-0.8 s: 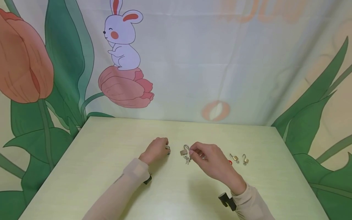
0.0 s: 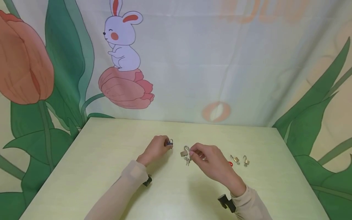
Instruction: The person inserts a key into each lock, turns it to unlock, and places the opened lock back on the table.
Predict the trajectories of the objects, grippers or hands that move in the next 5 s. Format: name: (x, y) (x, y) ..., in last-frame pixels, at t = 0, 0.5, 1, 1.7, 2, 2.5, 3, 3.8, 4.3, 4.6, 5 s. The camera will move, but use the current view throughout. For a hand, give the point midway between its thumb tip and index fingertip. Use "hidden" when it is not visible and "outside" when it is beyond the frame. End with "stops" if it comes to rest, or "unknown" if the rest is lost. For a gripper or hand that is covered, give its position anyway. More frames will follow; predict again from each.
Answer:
small blue padlock: (170, 142) (176, 132) (180, 132) (183, 136) (184, 139) (184, 141) (186, 142) (186, 145) (186, 146) (185, 147) (186, 150)
bunch of silver keys: (190, 153) (190, 152) (189, 150) (189, 150) (189, 151) (189, 153) (189, 155) (189, 158) (189, 158) (187, 158) (183, 161)
left hand: (168, 142) (174, 131) (176, 130) (178, 134) (179, 136) (179, 138) (181, 139) (182, 142) (182, 143) (182, 143) (183, 146)
right hand: (184, 149) (185, 148) (184, 145) (183, 146) (183, 146) (183, 147) (183, 145) (183, 148) (180, 149) (183, 146) (189, 144)

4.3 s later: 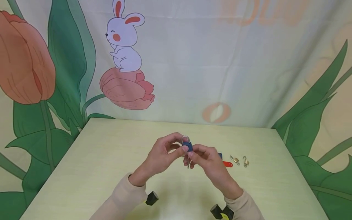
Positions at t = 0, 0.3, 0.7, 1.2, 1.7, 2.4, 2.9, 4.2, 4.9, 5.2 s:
small blue padlock: (188, 145) (187, 147) (188, 149) (188, 151) (191, 157) (189, 160) (188, 159) (176, 149) (172, 153) (171, 153)
bunch of silver keys: (190, 158) (188, 158) (184, 161) (185, 163) (185, 167) (188, 173) (187, 170) (175, 158) (171, 162) (170, 161)
left hand: (183, 143) (183, 143) (184, 146) (185, 148) (186, 154) (189, 157) (187, 157) (172, 145) (169, 148) (169, 147)
right hand: (181, 149) (184, 147) (190, 144) (187, 145) (186, 146) (184, 151) (184, 150) (191, 162) (186, 172) unknown

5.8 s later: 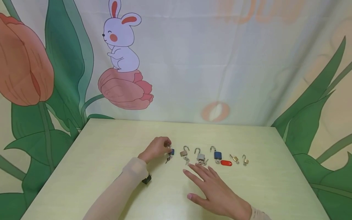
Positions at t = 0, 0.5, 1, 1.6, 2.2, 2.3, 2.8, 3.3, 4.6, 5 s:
left hand: (169, 143) (166, 140) (163, 136) (158, 133) (146, 135) (145, 135) (142, 137) (144, 137) stops
right hand: (181, 174) (182, 173) (182, 165) (177, 154) (163, 150) (161, 150) (150, 157) (150, 166) stops

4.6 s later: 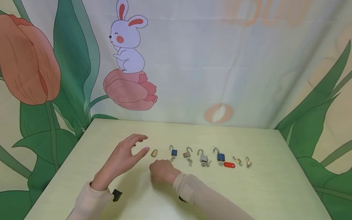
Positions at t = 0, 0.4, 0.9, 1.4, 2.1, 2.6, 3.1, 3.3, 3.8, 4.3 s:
small brass padlock: (154, 153) (154, 153) (154, 153) (154, 153) (154, 153) (154, 153) (155, 152) (154, 151) (154, 149) (159, 137)
small silver key: (151, 175) (153, 173) (165, 155) (176, 145) (191, 138) (197, 139) (196, 143) (197, 144) (199, 144) (201, 141)
left hand: (148, 140) (148, 140) (149, 140) (149, 140) (152, 139) (153, 146) (153, 148) (153, 148) (154, 146) (160, 136)
right hand: (154, 169) (155, 167) (164, 152) (174, 143) (187, 137) (193, 138) (192, 141) (193, 142) (195, 141) (197, 140)

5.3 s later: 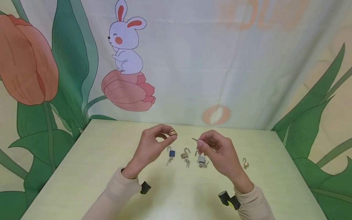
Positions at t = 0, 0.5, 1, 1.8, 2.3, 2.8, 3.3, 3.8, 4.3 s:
small brass padlock: (173, 133) (175, 134) (179, 135) (182, 138) (183, 140) (183, 142) (183, 145) stops
small silver key: (195, 140) (190, 142) (187, 143) (187, 144) (187, 146) (187, 147) hidden hidden hidden
left hand: (172, 132) (174, 133) (175, 134) (177, 136) (180, 139) (180, 140) (181, 142) stops
right hand: (192, 140) (188, 142) (185, 143) (184, 143) (183, 144) (182, 144) (181, 147) (180, 148) (179, 148)

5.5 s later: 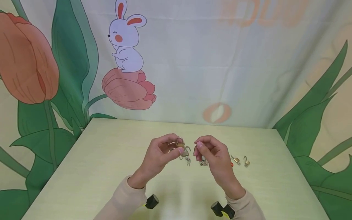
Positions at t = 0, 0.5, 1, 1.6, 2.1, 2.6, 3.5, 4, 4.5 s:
small brass padlock: (180, 145) (184, 152) (186, 152) (184, 155) (184, 155) (175, 146) (162, 149) (161, 151) (158, 153)
small silver key: (181, 156) (181, 163) hidden hidden hidden (172, 156) (160, 155) (160, 158) (157, 158)
left hand: (179, 143) (181, 149) (181, 150) (180, 151) (180, 151) (172, 143) (160, 144) (160, 146) (157, 148)
right hand: (190, 141) (188, 145) (185, 147) (186, 151) (187, 149) (195, 145) (203, 146) (204, 147) (202, 150)

